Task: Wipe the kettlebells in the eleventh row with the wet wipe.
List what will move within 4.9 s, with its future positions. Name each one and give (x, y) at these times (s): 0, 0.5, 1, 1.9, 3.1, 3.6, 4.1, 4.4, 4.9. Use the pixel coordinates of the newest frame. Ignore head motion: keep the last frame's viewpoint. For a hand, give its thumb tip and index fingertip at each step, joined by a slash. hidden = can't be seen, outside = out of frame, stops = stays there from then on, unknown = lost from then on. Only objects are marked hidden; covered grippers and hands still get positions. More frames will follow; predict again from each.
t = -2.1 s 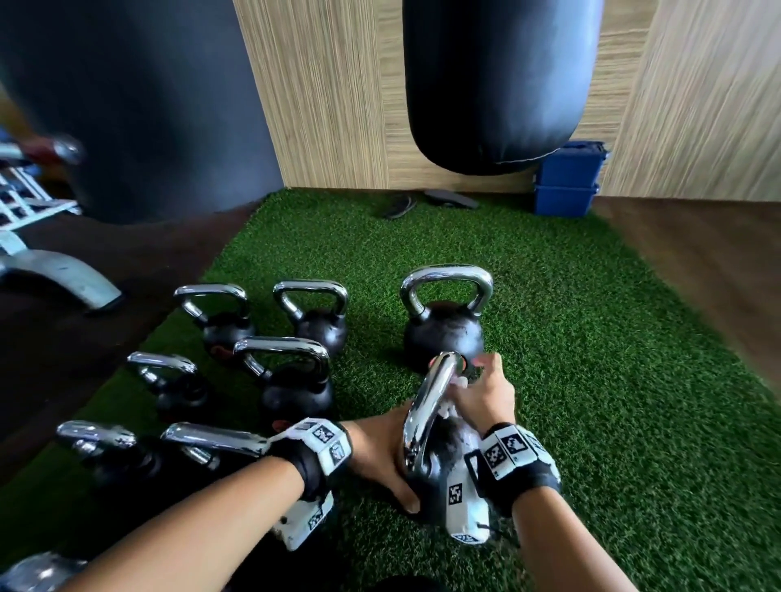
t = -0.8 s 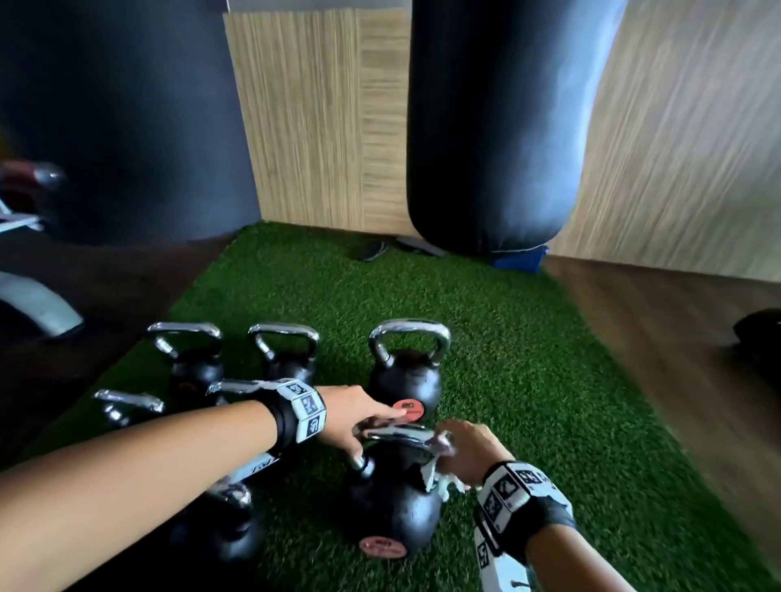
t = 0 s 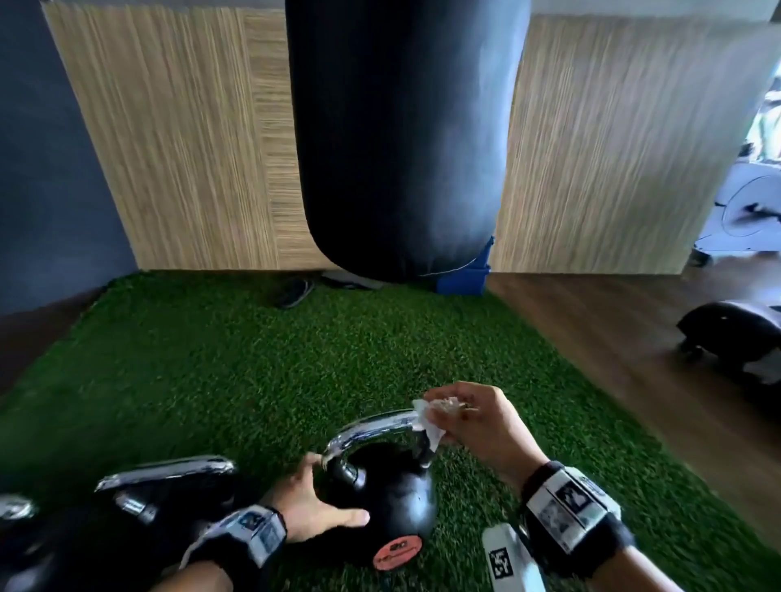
black kettlebell with chrome handle: (384, 492) (386, 489) (380, 490) (381, 492) (376, 507) (376, 507) (382, 491) stops
crumpled white wet wipe: (432, 419) (414, 395) (377, 425) (441, 434) (389, 433) (363, 405) (357, 421) (334, 429) (324, 466)
left hand: (373, 513)/(320, 457) (373, 456)/(360, 464) (370, 459)/(368, 445) (371, 457)/(367, 448) (375, 401)/(387, 401) (360, 398)/(359, 382) (350, 415)/(360, 411) (324, 425)/(323, 416) (315, 461)/(311, 461)
right hand: (427, 412)/(426, 399) (413, 401)/(410, 384) (377, 414)/(368, 405) (448, 431)/(440, 416) (393, 431)/(403, 410) (415, 413)/(411, 384) (404, 475)/(414, 442) (404, 473)/(418, 435) (404, 473)/(417, 451)

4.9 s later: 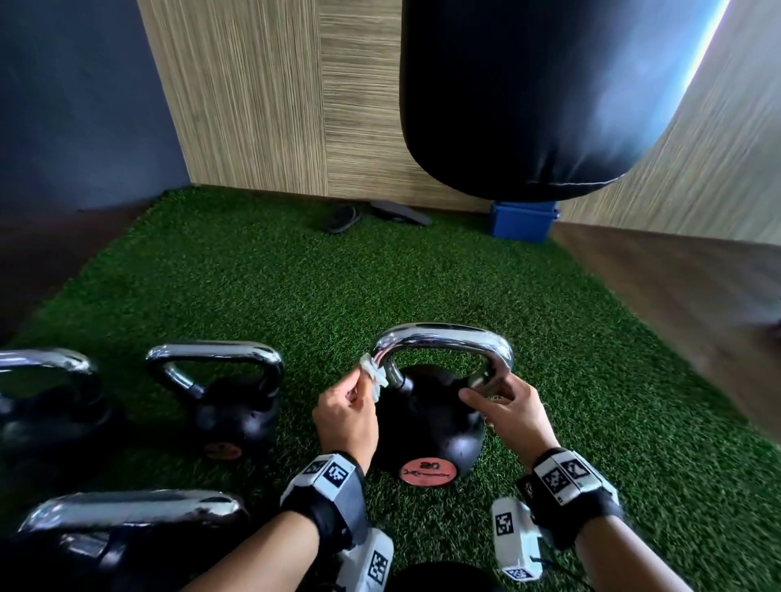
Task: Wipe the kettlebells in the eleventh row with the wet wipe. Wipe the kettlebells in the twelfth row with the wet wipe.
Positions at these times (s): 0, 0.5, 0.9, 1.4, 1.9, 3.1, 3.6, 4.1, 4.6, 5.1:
crumpled white wet wipe: (372, 375) (371, 376) (419, 331) (425, 344) (426, 320) (416, 417) (402, 361) (444, 310) (488, 343) (453, 354)
left hand: (364, 368)/(358, 369) (387, 372)/(382, 382) (421, 333)/(404, 355) (431, 335)/(423, 345) (426, 315)/(426, 311) (425, 427)/(419, 407) (410, 367)/(409, 348) (433, 298)/(442, 309) (478, 440)/(437, 363) (437, 448)/(448, 378)
right hand: (458, 395)/(472, 377) (463, 403)/(471, 386) (465, 450)/(460, 438) (417, 397)/(428, 378) (418, 392)/(434, 369) (423, 392)/(431, 372) (470, 358)/(465, 359) (444, 323)/(453, 283) (483, 346)/(493, 331) (448, 355)/(452, 355)

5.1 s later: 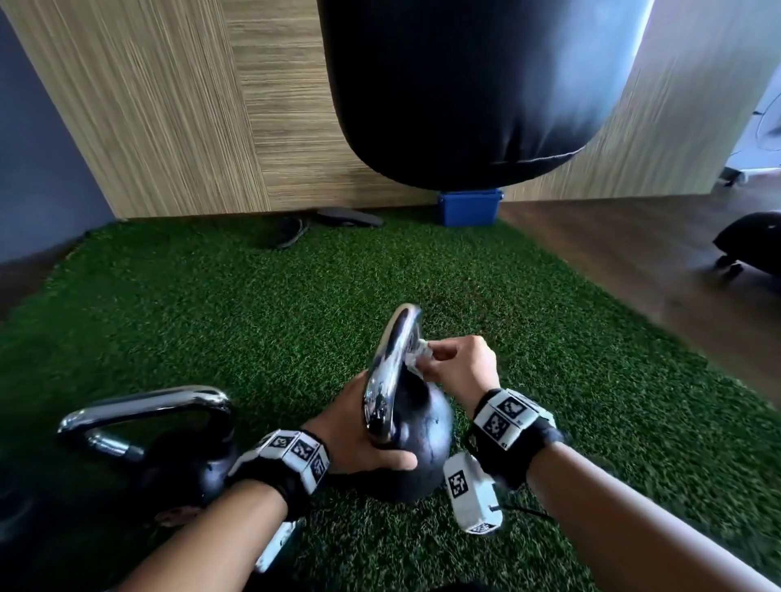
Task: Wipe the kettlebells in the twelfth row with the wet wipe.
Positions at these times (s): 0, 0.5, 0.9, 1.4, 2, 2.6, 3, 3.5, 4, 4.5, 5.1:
black kettlebell with chrome handle: (403, 419) (405, 417) (404, 415) (405, 418) (399, 421) (400, 424) (399, 424) (399, 421) (399, 421) (398, 418) (387, 428)
crumpled white wet wipe: (419, 354) (425, 331) (418, 321) (403, 373) (396, 444) (402, 422) (403, 390) (412, 352) (420, 329) stops
left hand: (416, 460)/(416, 381) (405, 476)/(410, 402) (402, 479)/(410, 391) (404, 478)/(406, 389) (404, 478)/(403, 380) (403, 476)/(405, 369) (401, 475)/(404, 362) (404, 476)/(408, 364) (400, 476)/(403, 370) (402, 477)/(408, 374) (400, 452)/(388, 355)
right hand: (413, 356)/(417, 355) (419, 332)/(416, 325) (420, 319)/(419, 302) (406, 380)/(409, 362) (394, 446)/(405, 435) (399, 411)/(384, 424) (391, 391)/(371, 387) (401, 370)/(402, 351) (408, 343)/(422, 328) (413, 340)/(419, 335) (427, 322)/(429, 303)

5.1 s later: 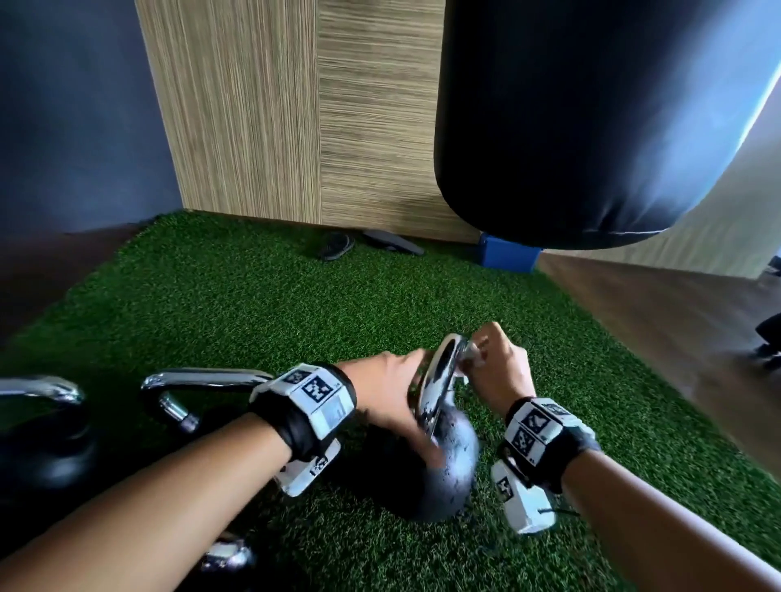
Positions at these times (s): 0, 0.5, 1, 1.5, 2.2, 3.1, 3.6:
black kettlebell with chrome handle: (428, 442) (427, 441) (452, 414) (512, 375) (512, 375) hidden hidden
crumpled white wet wipe: (465, 360) (481, 363) (500, 367) outside hidden hidden hidden
left hand: (440, 466)/(433, 377) (415, 420)/(440, 359) (419, 370)/(444, 326) outside unknown
right hand: (469, 354)/(473, 337) (476, 358)/(455, 341) (515, 360)/(507, 358) outside unknown

